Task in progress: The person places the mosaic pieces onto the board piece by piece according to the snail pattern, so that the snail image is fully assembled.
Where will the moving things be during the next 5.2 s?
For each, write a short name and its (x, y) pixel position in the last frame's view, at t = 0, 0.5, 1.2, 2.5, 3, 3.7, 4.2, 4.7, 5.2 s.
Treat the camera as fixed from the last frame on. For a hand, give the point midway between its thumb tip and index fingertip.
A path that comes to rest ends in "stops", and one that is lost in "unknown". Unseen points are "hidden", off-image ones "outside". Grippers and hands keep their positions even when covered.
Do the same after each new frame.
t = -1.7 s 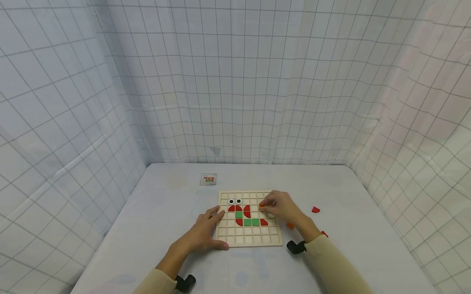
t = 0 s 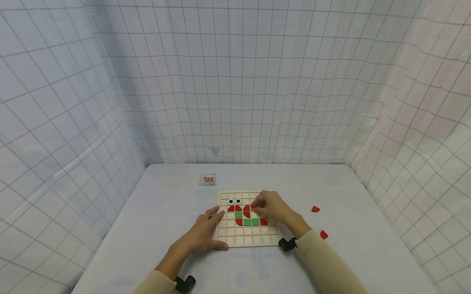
orange square mosaic tile: (291, 225) (291, 225) (291, 225) (292, 224) (291, 224) (291, 223) (288, 220) (282, 218) (274, 216)
right hand: (246, 209) (248, 209) (264, 211) (282, 226) (282, 226) (282, 223) (279, 221) (273, 219) (265, 217)

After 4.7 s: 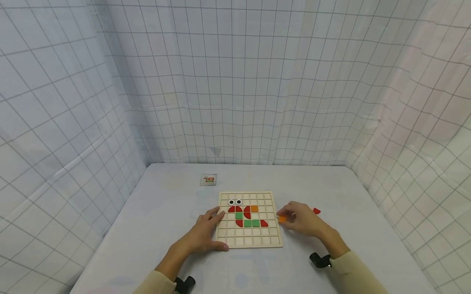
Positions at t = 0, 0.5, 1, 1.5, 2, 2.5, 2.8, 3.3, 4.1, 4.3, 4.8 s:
orange square mosaic tile: (282, 219) (274, 217) (265, 216) (259, 217) (255, 216) stops
right hand: (273, 220) (265, 218) (257, 217) (252, 218) (248, 217) (248, 216) (257, 213) (280, 208) (300, 211) (303, 211) (299, 206)

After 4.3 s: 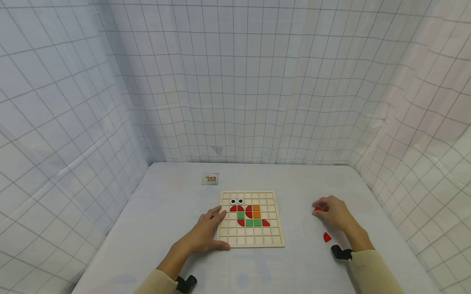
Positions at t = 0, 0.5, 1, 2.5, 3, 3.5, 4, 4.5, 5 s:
red quarter-circle mosaic tile: (317, 210) (314, 204) (275, 206) (263, 208) stops
red quarter-circle mosaic tile: (327, 237) (327, 237) (327, 237) (327, 237) (324, 232) (311, 220) (277, 213) (266, 215) (264, 215)
right hand: (305, 211) (301, 205) (268, 204) (305, 227) (312, 235) (301, 219) (270, 213) (260, 216) (257, 216)

